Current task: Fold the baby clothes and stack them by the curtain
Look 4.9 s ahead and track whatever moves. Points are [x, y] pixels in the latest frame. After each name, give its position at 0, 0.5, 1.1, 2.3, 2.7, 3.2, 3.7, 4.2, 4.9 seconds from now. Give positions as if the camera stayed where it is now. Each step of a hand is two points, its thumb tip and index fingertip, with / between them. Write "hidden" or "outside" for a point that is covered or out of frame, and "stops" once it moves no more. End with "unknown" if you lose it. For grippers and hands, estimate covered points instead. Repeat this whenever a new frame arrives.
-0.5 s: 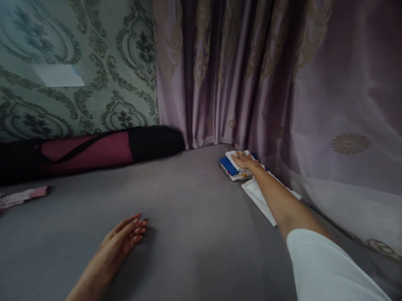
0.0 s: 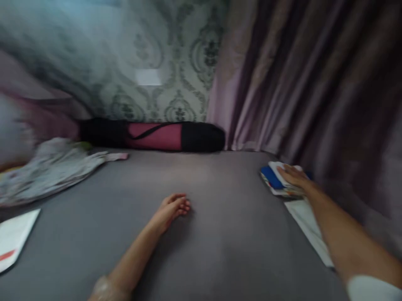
white long-sleeved baby shirt with small prints: [53, 173] [53, 173] [49, 169] [119, 179] [158, 195] [174, 195] [175, 197] [173, 219] [182, 230]
left hand: [186, 200]/[187, 196] [185, 200]/[189, 198] [28, 191]/[31, 183] [127, 161]/[125, 171] [176, 179]/[179, 186] [178, 202]/[180, 193] [172, 191]/[173, 192] [143, 183]/[141, 182] [175, 209]/[178, 202]

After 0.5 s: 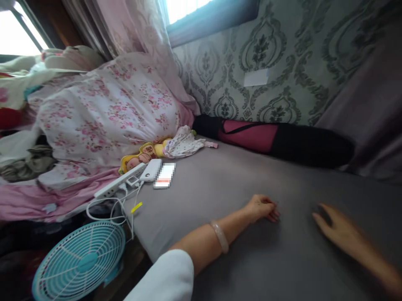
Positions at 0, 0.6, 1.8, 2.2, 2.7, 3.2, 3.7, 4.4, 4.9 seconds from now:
white long-sleeved baby shirt with small prints: [184, 145] [184, 144] [223, 164] [257, 189] [265, 197] [267, 200] [279, 220] [273, 235] [279, 230]
left hand: [274, 208]/[280, 208] [178, 153]/[178, 150] [237, 152]/[233, 159] [293, 184]/[288, 191] [275, 206]/[276, 198] [273, 192]/[271, 194] [269, 176]/[263, 174] [266, 210]/[268, 205] [262, 194]/[255, 189]
right hand: [310, 215]/[309, 203] [276, 213]/[280, 205] [279, 214]/[281, 205] [280, 213]/[275, 203] [284, 212]/[281, 206] [283, 217]/[279, 203] [344, 227]/[323, 211] [338, 231]/[318, 212] [369, 221]/[353, 213]

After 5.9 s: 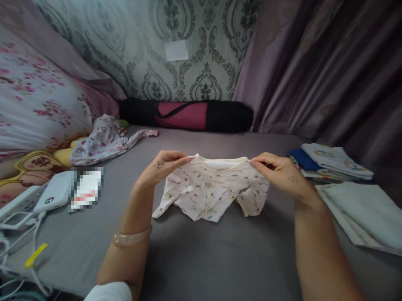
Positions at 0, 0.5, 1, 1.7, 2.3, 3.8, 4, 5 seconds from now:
white long-sleeved baby shirt with small prints: [212, 187] [212, 187] [213, 188] [213, 187] [209, 148] [209, 162] [216, 152] [215, 155]
left hand: [191, 160]/[190, 165] [194, 162]/[186, 162] [198, 166]/[193, 165] [195, 163]/[191, 163] [170, 114]/[172, 117] [174, 111]/[174, 118] [171, 122]/[171, 125] [191, 113]/[187, 117]
right hand: [252, 163]/[248, 166] [247, 163]/[252, 167] [245, 166]/[244, 167] [246, 162]/[248, 165] [248, 113]/[246, 111] [252, 113]/[250, 122] [259, 132]/[250, 136] [259, 113]/[251, 119]

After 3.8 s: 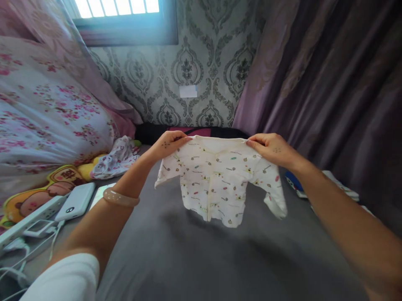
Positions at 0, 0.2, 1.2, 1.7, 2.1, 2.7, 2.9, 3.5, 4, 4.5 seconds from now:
white long-sleeved baby shirt with small prints: [215, 178] [221, 170] [222, 173] [227, 166] [229, 165] [227, 182] [223, 167] [232, 183] [231, 161] [231, 166]
left hand: [191, 140]/[189, 144] [190, 147]/[187, 149] [204, 142]/[200, 144] [201, 134]/[199, 136] [201, 138]/[198, 140] [200, 145]/[198, 147] [199, 143]/[198, 145] [203, 154]/[201, 158] [202, 136]/[202, 138] [200, 131]/[201, 135]
right hand: [246, 144]/[245, 149] [251, 157]/[246, 159] [250, 144]/[245, 147] [256, 135]/[249, 136] [256, 145]/[250, 146] [250, 151]/[248, 154] [252, 153]/[248, 156] [256, 157]/[252, 160] [261, 143]/[258, 145] [261, 133]/[259, 136]

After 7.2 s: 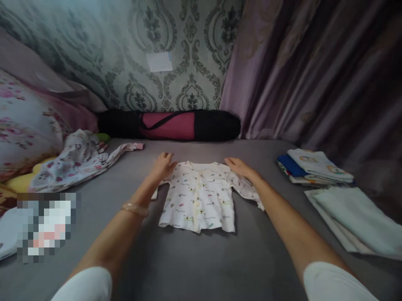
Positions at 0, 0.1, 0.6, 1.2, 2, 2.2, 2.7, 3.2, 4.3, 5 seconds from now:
left hand: [177, 163]/[175, 157] [174, 165]/[172, 158] [213, 181]/[217, 179] [228, 170]/[232, 168] [227, 167]/[229, 167] [228, 168]/[229, 168] [226, 167]/[226, 165] [226, 167]/[225, 167] [191, 181]/[191, 179] [169, 223]/[167, 212]
right hand: [227, 161]/[227, 166] [239, 160]/[237, 165] [253, 190]/[257, 194] [255, 180]/[256, 181] [273, 178]/[271, 177] [276, 181]/[275, 180] [277, 183]/[278, 181] [260, 179]/[259, 174] [235, 234]/[236, 223] [237, 222]/[232, 213]

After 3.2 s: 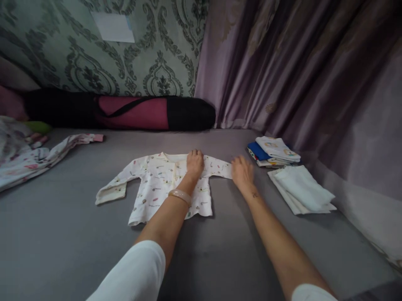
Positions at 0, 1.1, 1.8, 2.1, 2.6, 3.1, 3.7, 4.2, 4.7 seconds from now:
left hand: [202, 156]/[201, 155] [164, 172]/[165, 170] [139, 219]/[137, 209] [135, 207]/[136, 206] [133, 214]/[131, 206] [130, 219]/[137, 209] [166, 227]/[165, 217] [162, 209]/[162, 212] [175, 213]/[177, 216]
right hand: [232, 164]/[232, 160] [210, 217]/[211, 207] [211, 206]/[207, 199] [209, 206]/[208, 200] [217, 208]/[212, 203] [219, 211]/[212, 208] [179, 225]/[178, 220] [185, 197]/[186, 200] [182, 201]/[180, 203]

